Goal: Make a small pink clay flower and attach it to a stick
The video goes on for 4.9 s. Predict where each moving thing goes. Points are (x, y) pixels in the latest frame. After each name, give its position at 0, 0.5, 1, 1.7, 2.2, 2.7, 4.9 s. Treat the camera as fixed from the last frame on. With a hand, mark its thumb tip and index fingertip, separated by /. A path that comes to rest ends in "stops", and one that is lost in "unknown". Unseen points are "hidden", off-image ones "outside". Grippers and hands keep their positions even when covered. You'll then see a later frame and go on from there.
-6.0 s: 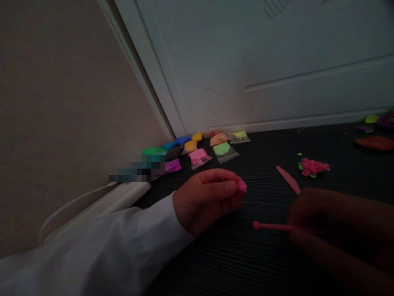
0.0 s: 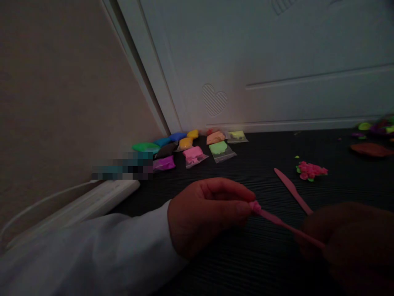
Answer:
small pink clay flower: (255, 207) (249, 197) (244, 195) (246, 192) (247, 196) (250, 201) (248, 190)
pink double-ended sculpting tool: hidden (320, 261) outside hidden hidden outside hidden
left hand: (254, 209)/(251, 199) (246, 197)/(247, 192) (243, 195)/(244, 192) (248, 194)/(244, 187) (248, 197)/(245, 190) (250, 202)/(249, 197) (248, 192)/(248, 189)

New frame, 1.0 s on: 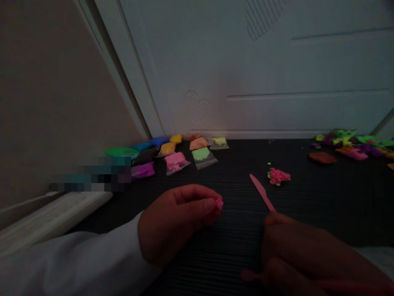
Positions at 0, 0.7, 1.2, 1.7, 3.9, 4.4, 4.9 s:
pink double-ended sculpting tool: (299, 284) hidden hidden (286, 292) hidden hidden (242, 223)
left hand: (217, 204)/(219, 200) (221, 203)/(218, 196) (221, 205)/(219, 198) (222, 210)/(222, 205) (222, 201)/(222, 198) (219, 205)/(220, 207) (213, 217)/(213, 208)
right hand: (265, 253)/(271, 283) (258, 263)/(288, 295) (261, 263)/(283, 289) (260, 270)/(284, 292) unknown

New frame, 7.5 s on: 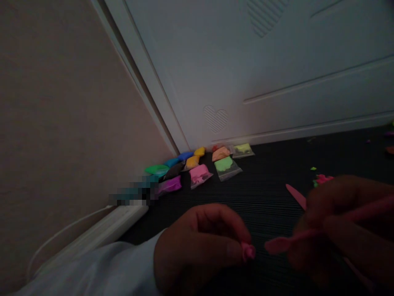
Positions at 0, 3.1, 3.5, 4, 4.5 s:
small pink clay flower: (248, 252) (259, 260) (260, 269) (247, 239) (238, 212)
pink double-ended sculpting tool: hidden (353, 219) (350, 219) hidden (293, 214)
left hand: (248, 257)/(246, 244) (255, 265)/(256, 250) (257, 272)/(259, 261) (245, 240)/(247, 228) (234, 215)/(236, 204)

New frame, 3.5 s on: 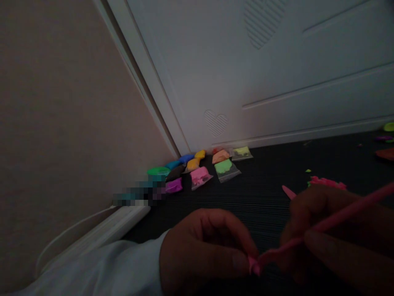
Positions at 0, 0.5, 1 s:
small pink clay flower: (254, 266) (243, 239) (235, 215)
pink double-ended sculpting tool: (329, 222) (330, 220) (283, 217)
left hand: (251, 269)/(254, 259) (241, 240)/(243, 229) (232, 217)/(234, 207)
right hand: (308, 240)/(294, 247) (312, 228)/(288, 230) (315, 249)/(283, 235)

